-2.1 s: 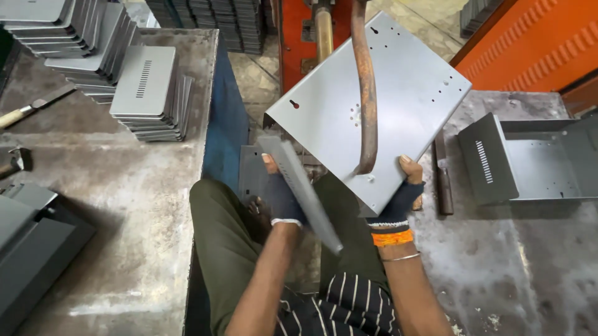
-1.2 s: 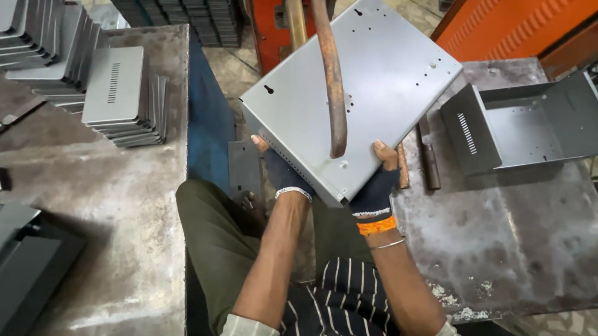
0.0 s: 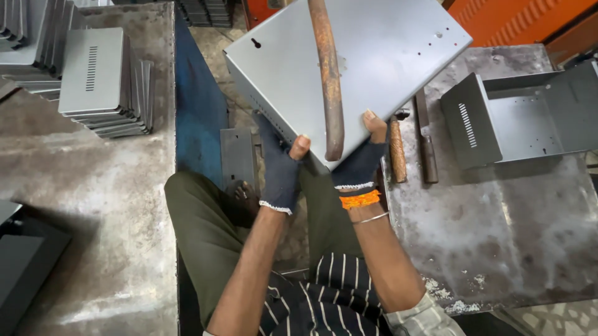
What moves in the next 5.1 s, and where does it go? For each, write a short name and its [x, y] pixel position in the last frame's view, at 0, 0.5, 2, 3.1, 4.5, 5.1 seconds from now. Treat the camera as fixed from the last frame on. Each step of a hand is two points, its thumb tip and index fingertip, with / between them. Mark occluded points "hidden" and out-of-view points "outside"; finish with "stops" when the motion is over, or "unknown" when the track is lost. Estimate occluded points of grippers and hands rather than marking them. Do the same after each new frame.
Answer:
large gray folded sheet-metal housing: [348, 67] [354, 63] [359, 59] [351, 95] [383, 83] [371, 77]
small gray vented end panel: [271, 117] [271, 111] [271, 105] [320, 184] [364, 184] [348, 179]
left hand: [306, 137]/[263, 110] [312, 137]/[265, 105] [310, 132]/[267, 96] [245, 152]/[252, 139] [287, 163]/[302, 147] [314, 176]/[301, 143]
right hand: [373, 117]/[363, 103] [375, 116]/[361, 91] [375, 116]/[366, 89] [406, 139]/[386, 134] [442, 129]/[423, 129] [438, 93]/[404, 78]

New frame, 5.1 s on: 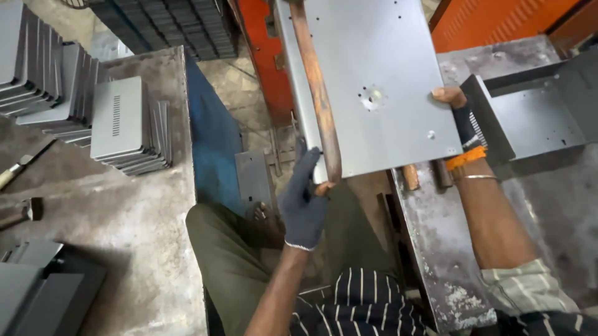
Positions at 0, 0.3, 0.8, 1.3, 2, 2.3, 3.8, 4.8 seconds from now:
large gray folded sheet-metal housing: [372, 86] [374, 82] [344, 84] [330, 83] [327, 79] [361, 119] [347, 148] [360, 143]
small gray vented end panel: [362, 183] [354, 182] [342, 179] [323, 175] [314, 170] [317, 184] [322, 218] [296, 193]
ball-peen hammer with wooden handle: [410, 175] [410, 175] [410, 175] [410, 175] [410, 175] [410, 175] [407, 251] [422, 176]
left hand: [329, 183]/[313, 153] [324, 185]/[298, 149] [287, 175]/[274, 154] [262, 164]/[253, 148] [259, 161]/[249, 146] [315, 178]/[299, 160] [319, 207]/[296, 195] [309, 181]/[278, 148]
right hand: [437, 92]/[405, 83] [439, 96]/[406, 92] [410, 113]/[396, 116] [390, 117]/[369, 114] [393, 125]/[378, 119] [387, 139]/[378, 132] [397, 240]/[391, 223] [444, 113]/[448, 104]

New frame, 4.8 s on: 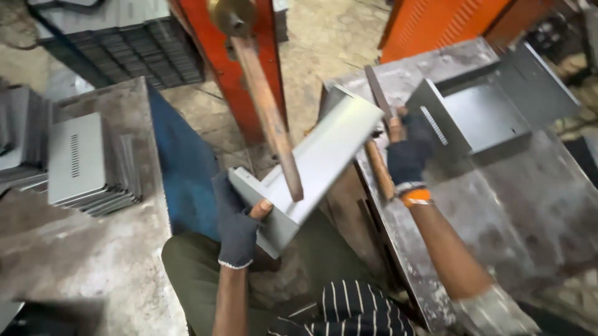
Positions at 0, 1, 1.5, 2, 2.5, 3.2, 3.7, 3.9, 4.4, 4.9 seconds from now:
large gray folded sheet-metal housing: [318, 159] [375, 148] [369, 138] [359, 131] [357, 177] [257, 231] [198, 176] [197, 174] [197, 179] [202, 170]
small gray vented end panel: [262, 215] [288, 188] [288, 185] [281, 176] [270, 216] [326, 227] [311, 167] [311, 166] [312, 174] [314, 161]
left hand: [272, 201]/[240, 172] [298, 199]/[276, 154] [296, 189]/[272, 147] [229, 163]/[269, 133] [209, 191]/[240, 167] [249, 194]/[243, 222] [255, 146]/[237, 160] [256, 146]/[238, 160] [257, 153]/[239, 164] [260, 143]/[244, 152]
right hand: [392, 121]/[395, 113] [334, 126]/[355, 137] [330, 120]/[352, 130] [318, 111]/[343, 119] [317, 150]/[339, 157] [372, 184]/[356, 163] [305, 195]/[303, 147] [311, 194]/[305, 153] [313, 196]/[308, 158] [316, 163]/[307, 142]

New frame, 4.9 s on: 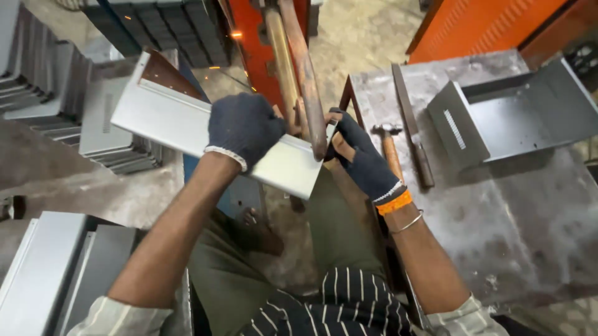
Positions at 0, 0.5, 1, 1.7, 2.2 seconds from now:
large gray folded sheet-metal housing: [220, 133] [225, 123] [230, 137] [436, 263] [514, 83]
small gray vented end panel: [329, 138] [329, 139] [328, 155] [591, 265] [571, 122]
left hand: [279, 114]/[262, 121] [293, 111]/[276, 112] [291, 121]/[275, 123] [545, 275]/[478, 292] [470, 196]/[492, 176]
right hand: [331, 140]/[325, 119] [334, 130]/[329, 116] [332, 144]/[329, 131] [496, 127]/[484, 155] outside

